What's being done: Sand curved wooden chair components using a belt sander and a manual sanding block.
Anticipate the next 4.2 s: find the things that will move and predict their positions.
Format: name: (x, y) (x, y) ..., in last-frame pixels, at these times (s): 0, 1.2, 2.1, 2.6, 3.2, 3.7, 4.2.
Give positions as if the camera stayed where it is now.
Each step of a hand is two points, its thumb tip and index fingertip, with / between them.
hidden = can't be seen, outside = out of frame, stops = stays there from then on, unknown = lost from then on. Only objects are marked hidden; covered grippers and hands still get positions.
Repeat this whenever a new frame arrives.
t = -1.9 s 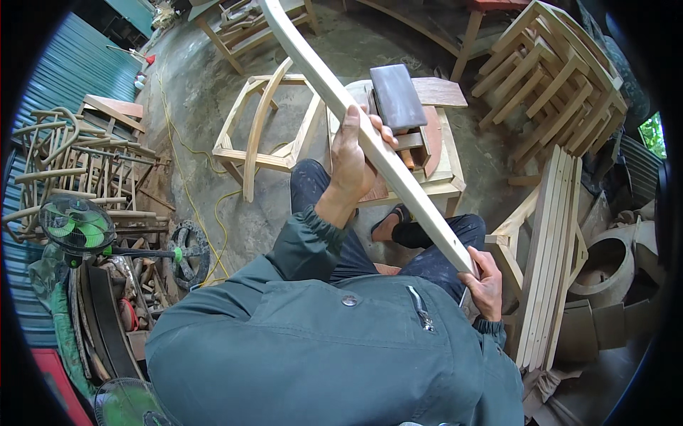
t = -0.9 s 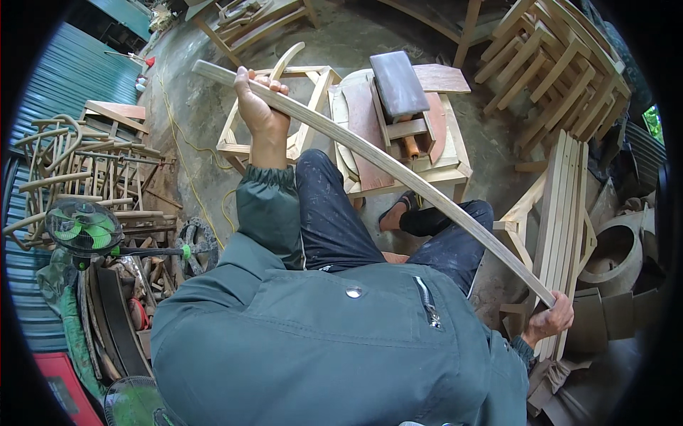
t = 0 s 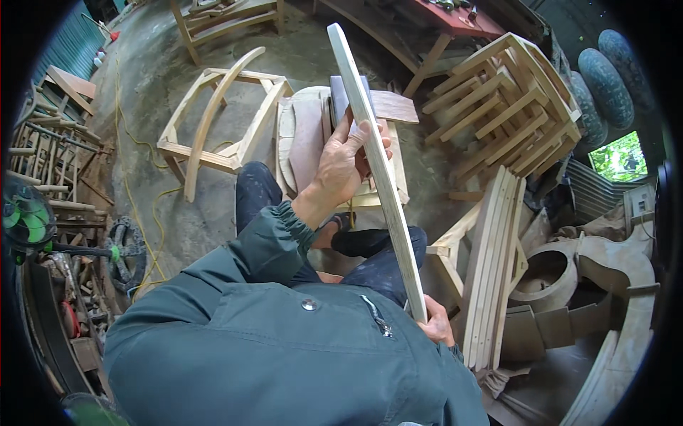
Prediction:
pale curved wooden chair slat: (382, 170) (388, 93) (410, 154) (382, 100) (411, 209) (423, 202) (385, 109)
left hand: (364, 123)/(367, 107) (349, 168)/(356, 165) (423, 152)/(416, 145) (371, 72)/(361, 69) (420, 250)/(424, 213) (425, 241)/(432, 205) (391, 100)/(388, 96)
right hand: (406, 324)/(409, 298) (396, 107)/(383, 75) (467, 220)/(440, 173) (400, 115)/(376, 88) (447, 310)/(439, 290) (509, 363)/(538, 331) (408, 156)/(414, 141)

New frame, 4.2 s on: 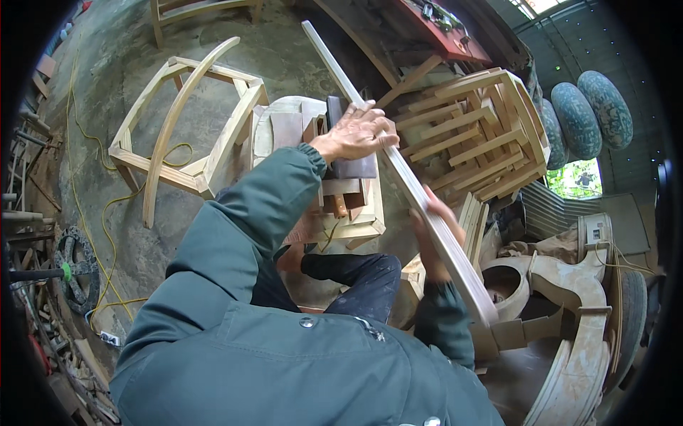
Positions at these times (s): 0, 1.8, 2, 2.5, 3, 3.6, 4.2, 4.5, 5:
pale curved wooden chair slat: (391, 152) (416, 245) (400, 256) (378, 137) (377, 231) (380, 228) (358, 102) (389, 180) (405, 188)
left hand: (396, 141)/(386, 129) (368, 214)/(358, 186) (409, 267)/(416, 236) (381, 211)/(356, 188) (391, 226)/(388, 219) (393, 222)/(395, 230) (329, 226)/(335, 224) (346, 229)/(352, 228) (353, 234)/(358, 234)
right hand: (415, 215)/(426, 202) (440, 308)/(448, 285) (461, 352)/(465, 337) (397, 178)/(404, 169) (431, 327)/(422, 319) (413, 351)/(428, 331) (372, 154)/(379, 137) (404, 279)/(404, 250) (416, 297)/(427, 268)

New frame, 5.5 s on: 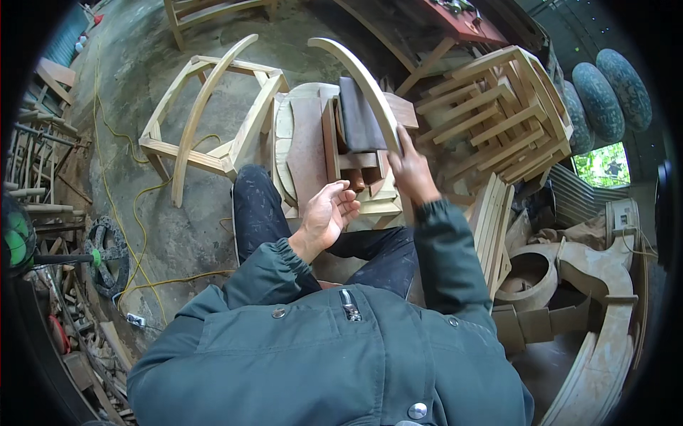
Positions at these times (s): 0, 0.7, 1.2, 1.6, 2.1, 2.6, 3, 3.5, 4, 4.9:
pale curved wooden chair slat: (377, 101) (396, 169) (367, 83) (392, 226) (395, 232) (411, 226) (417, 216) (417, 233) (419, 223) (459, 245)
left hand: (338, 185)/(345, 184) (396, 199)/(406, 204) (336, 181)/(346, 181) (359, 174)/(379, 185) (296, 15)/(303, 27) (340, 81)/(343, 95) (398, 132)/(393, 131) (401, 150)/(395, 158) (411, 130)/(401, 127) (436, 226)/(464, 224)
right hand: (393, 156)/(401, 130) (452, 271)/(440, 242) (408, 116)/(384, 96) (485, 294)/(460, 276) (429, 339)/(437, 325) (435, 320)/(437, 312) (444, 319)/(433, 310) (438, 313)/(437, 295) (438, 307)/(425, 291) (520, 401)/(539, 384)

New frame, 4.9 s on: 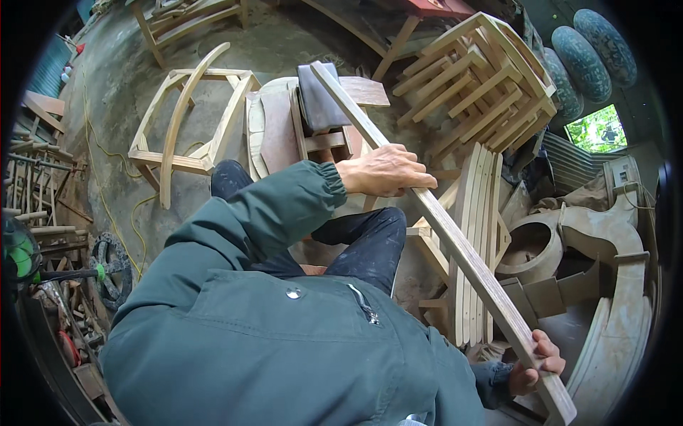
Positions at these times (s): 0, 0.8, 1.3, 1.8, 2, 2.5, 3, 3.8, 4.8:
pale curved wooden chair slat: (427, 204) (330, 73) (373, 132) (420, 185) (381, 139) (303, 57) (394, 175) (364, 110) (375, 183)
left hand: (405, 192)/(434, 185) (352, 79)/(349, 74) (355, 93)/(351, 92) (411, 149)/(398, 147) (379, 107)/(374, 104) (323, 107)/(317, 91) (380, 180)/(395, 147) (367, 98)/(356, 79) (387, 203)/(392, 196)
right hand: (525, 379)/(546, 358) (346, 109)/(354, 101) (433, 227)/(449, 215) (514, 375)/(543, 357) (448, 258)/(468, 250) (331, 91)/(334, 83) (496, 329)/(516, 314) (451, 180)/(450, 175) (441, 318)/(461, 301)

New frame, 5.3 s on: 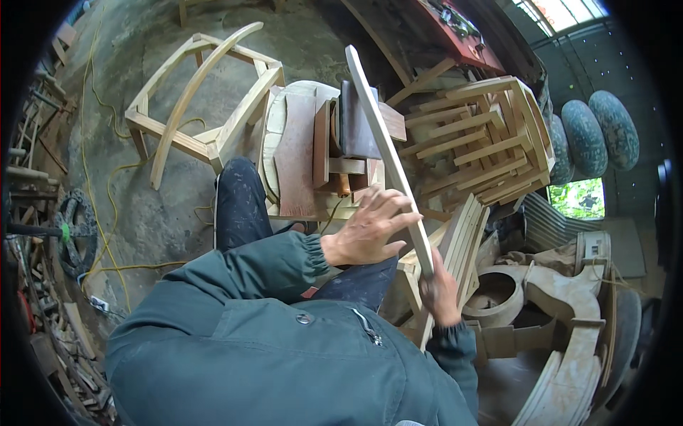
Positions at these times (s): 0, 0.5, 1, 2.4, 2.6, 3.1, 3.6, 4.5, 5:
pale curved wooden chair slat: (401, 187) (369, 92) (419, 200) (429, 272) (442, 276) (459, 299) (462, 288) stops
left hand: (398, 243)/(420, 224) (353, 212)/(357, 188) (393, 237)/(400, 212) (409, 187)/(406, 201) (422, 271)/(418, 272) (365, 254)/(363, 248) (366, 265)/(362, 257) (322, 217)/(321, 205) (170, 165)/(153, 156)
right hand: (425, 276)/(432, 244) (386, 151)/(391, 127) (406, 345)/(406, 338) (383, 363)/(388, 351) (384, 347)/(386, 335) (441, 315)/(447, 316) (448, 295)/(466, 296) (433, 289)/(447, 287) (429, 286)/(436, 278)

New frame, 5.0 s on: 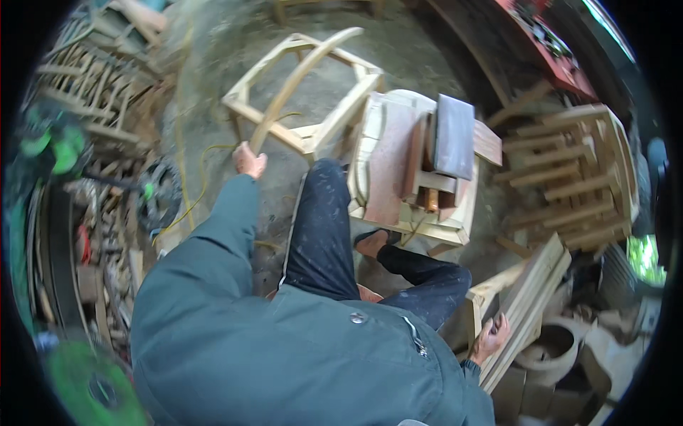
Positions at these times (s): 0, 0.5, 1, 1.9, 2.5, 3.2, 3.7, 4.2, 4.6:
yellowish curved wooden chair slat: (290, 85) (287, 75) (393, 104) (424, 287) (427, 231) (426, 248) (432, 264) (427, 205) (433, 162)
left hand: (259, 153)/(243, 142) (282, 119)/(281, 124) (424, 130)/(442, 122) (442, 163)/(436, 131) (439, 101)/(438, 77) (441, 126)/(441, 99) (443, 152)/(446, 122) (442, 89)/(441, 67) (452, 66)/(448, 47)
right hand: (490, 320)/(500, 312) (451, 283)/(462, 269) (432, 294)/(461, 266) (434, 383)/(449, 369) (444, 338)/(466, 319) (431, 362)/(450, 343) (423, 379)/(441, 362) (436, 328)/(459, 301) (446, 261)/(471, 235)

